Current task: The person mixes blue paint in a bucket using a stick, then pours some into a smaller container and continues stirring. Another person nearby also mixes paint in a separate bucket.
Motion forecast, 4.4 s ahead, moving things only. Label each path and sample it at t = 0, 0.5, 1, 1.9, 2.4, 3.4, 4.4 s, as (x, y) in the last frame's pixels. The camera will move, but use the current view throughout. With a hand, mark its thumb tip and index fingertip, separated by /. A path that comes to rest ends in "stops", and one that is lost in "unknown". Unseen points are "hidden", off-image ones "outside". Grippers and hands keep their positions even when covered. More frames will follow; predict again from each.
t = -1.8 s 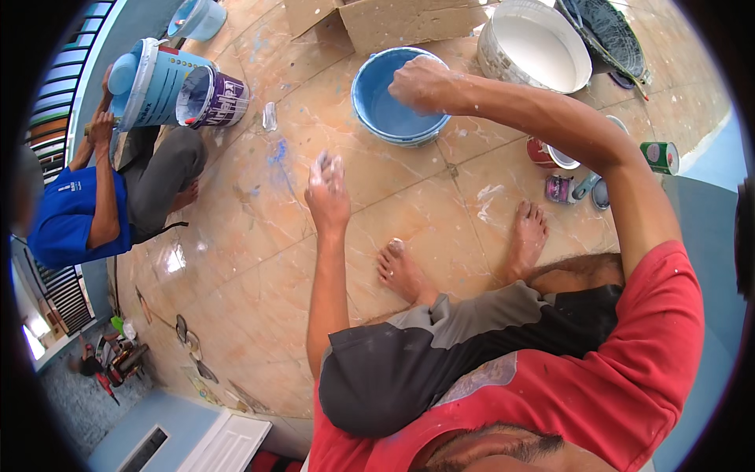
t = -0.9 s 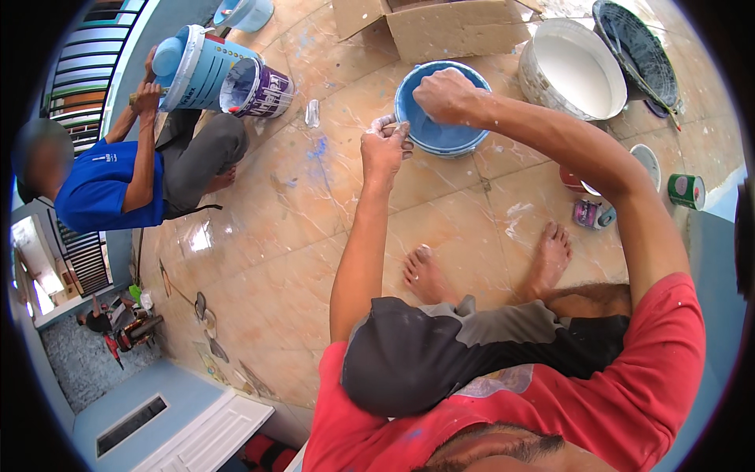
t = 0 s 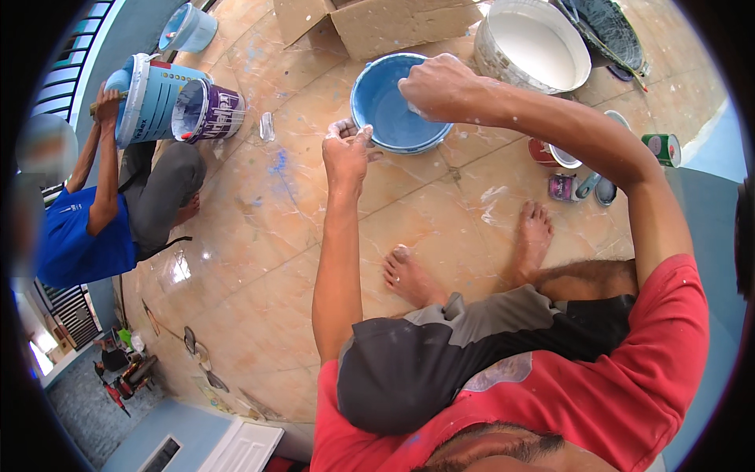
green bucket of blue paint: (400, 104) (449, 121) (455, 122) stops
wooden-handled stirring brush: hidden (469, 99) (464, 135) (462, 133) (470, 137) (455, 117) hidden
left hand: (370, 125)/(358, 121) (419, 148)/(400, 138) (431, 152)/(412, 141) (435, 156)/(415, 143) (440, 157)/(419, 143) (425, 153)/(403, 142) (434, 155)/(411, 140)
right hand: (421, 97)/(426, 95) (475, 102)/(489, 98) (476, 137)/(492, 138) (468, 131)/(489, 135) (481, 141)/(491, 142) (462, 122)/(480, 126) (477, 134)/(482, 135)

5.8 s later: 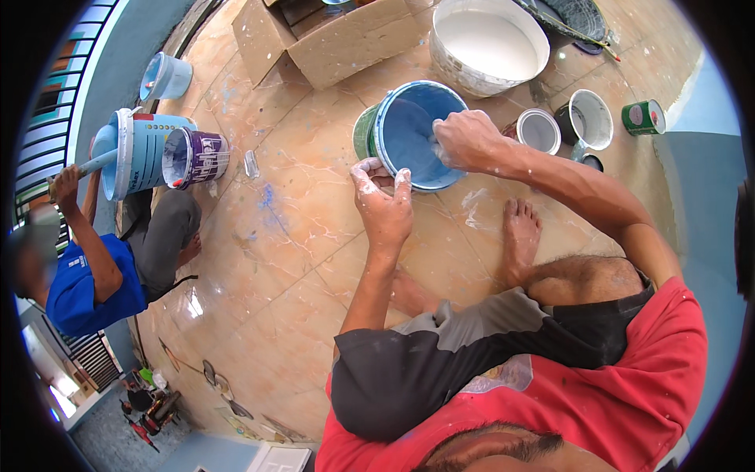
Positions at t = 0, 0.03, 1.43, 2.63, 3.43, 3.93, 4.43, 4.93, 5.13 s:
green bucket of blue paint: (412, 136) (411, 137) (412, 133) (412, 137) (412, 134) (404, 139) (407, 135) (382, 137) (353, 143)
wooden-handled stirring brush: (435, 144) (435, 147) (433, 147) (432, 107) (435, 114) (418, 127) (424, 144) (390, 114) (357, 105)
left hand: (404, 172)/(381, 164) (404, 172)/(380, 164) (401, 169)/(377, 160) (413, 167)/(388, 155) (409, 166)/(384, 157) (408, 165)/(383, 157) (405, 169)/(379, 163) (363, 166)/(360, 169) (335, 167)/(343, 168)
right hand: (443, 140)/(452, 137) (443, 146)/(453, 143) (445, 149)/(450, 146) (438, 116)/(452, 109) (442, 115)/(454, 112) (424, 128)/(445, 124) (439, 148)/(451, 143) (392, 117)/(412, 103) (354, 111)/(382, 93)

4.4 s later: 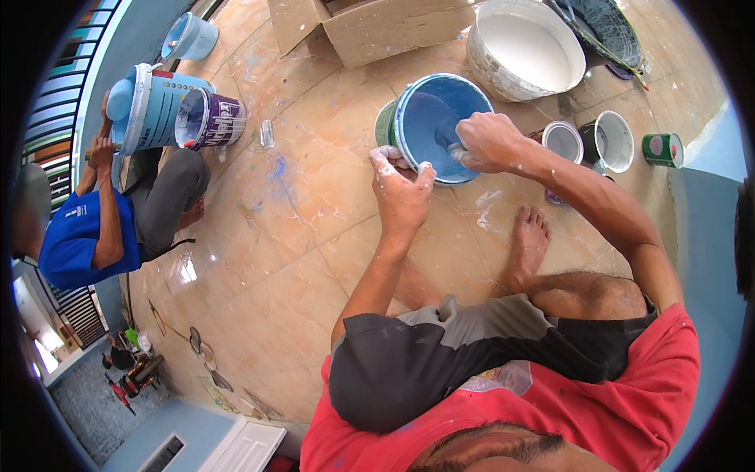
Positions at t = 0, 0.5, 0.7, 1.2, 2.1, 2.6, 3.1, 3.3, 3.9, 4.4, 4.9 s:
green bucket of blue paint: (434, 130) (408, 129) (377, 130) (229, 144) (173, 116) (166, 117) (171, 114) (174, 117) stops
wooden-handled stirring brush: (448, 142) (422, 106) (391, 92) (204, 127) (136, 111) (125, 103) (139, 92) (141, 102) (144, 93) stops
left hand: (427, 164)/(402, 154) (385, 154)/(380, 157) (356, 152)/(363, 154) (214, 167)/(227, 163) (146, 139)/(157, 135) (142, 142)/(149, 137) (150, 130)/(157, 125) stops
right hand: (463, 148)/(476, 145) (424, 109)/(444, 99) (387, 97)/(418, 84) (193, 112)/(205, 76) (116, 98)/(123, 80) (120, 93)/(120, 79) (133, 87)/(135, 70) (136, 93)/(138, 75) (142, 88)/(145, 72) stops

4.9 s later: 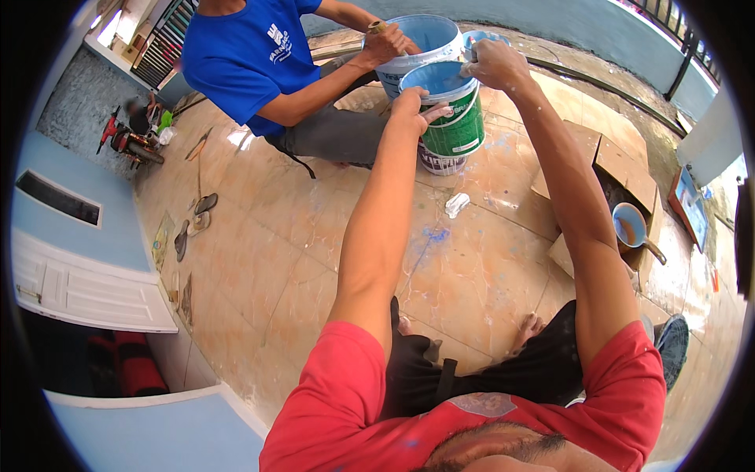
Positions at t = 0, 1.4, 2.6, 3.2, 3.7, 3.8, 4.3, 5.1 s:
left hand: (422, 91)/(424, 93) (421, 91)/(421, 93) (410, 80)/(412, 81) stops

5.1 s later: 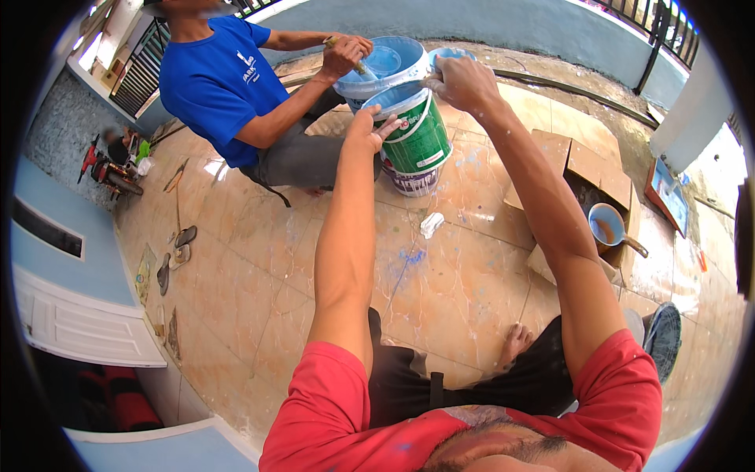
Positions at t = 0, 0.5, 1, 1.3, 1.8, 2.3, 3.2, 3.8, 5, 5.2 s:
green bucket of blue paint: (409, 129) (410, 129) (409, 129) (409, 130) (408, 129) (411, 130) (411, 129) (415, 129) (520, 314) (534, 353)
left hand: (376, 104)/(378, 106) (376, 104)/(379, 106) (376, 105)/(379, 107) (378, 106)/(378, 107) (376, 105)/(379, 107) (376, 105)/(379, 107) (375, 105)/(378, 107) (377, 115)/(378, 117) (495, 310)/(493, 295) (511, 346)/(513, 332)
right hand: (429, 82)/(444, 78) (429, 82)/(443, 78) (427, 84)/(442, 79) (427, 84)/(442, 79) (426, 81)/(446, 79) (427, 82)/(445, 77) (432, 82)/(442, 78) (444, 83)/(449, 78) (530, 310)/(536, 302) (535, 344)/(540, 337)

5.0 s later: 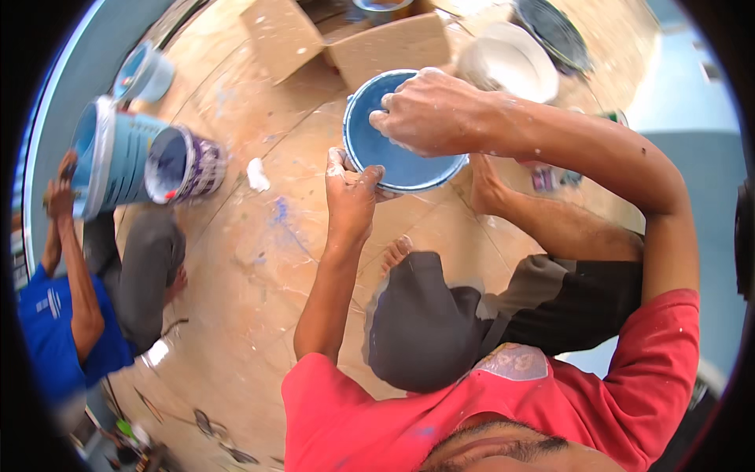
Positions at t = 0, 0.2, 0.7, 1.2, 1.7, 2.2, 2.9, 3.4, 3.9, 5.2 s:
green bucket of blue paint: (403, 136) (459, 145) (471, 148) (467, 152) (465, 147) stops
white dipper with grey-blue handle: hidden (576, 134) (576, 134) (576, 134) (576, 134) (576, 134) (576, 134) (576, 134) (576, 134) (450, 68)
left hand: (379, 162)/(361, 153) (434, 164)/(420, 153) (447, 168)/(434, 157) (434, 160)/(424, 159) (430, 161)/(418, 159) (429, 159)/(419, 157) (418, 161)/(410, 155) (412, 143)/(393, 142) (576, 182)/(553, 173) (434, 161)/(419, 159)
right hand: (406, 122)/(402, 111) (451, 138)/(446, 128) (488, 175)/(487, 173) (461, 140)/(461, 139) (464, 176)/(459, 173) (466, 161)/(463, 158) (467, 169)/(463, 166) (492, 181)/(491, 168) (470, 189)/(462, 167) (488, 146)/(496, 129)

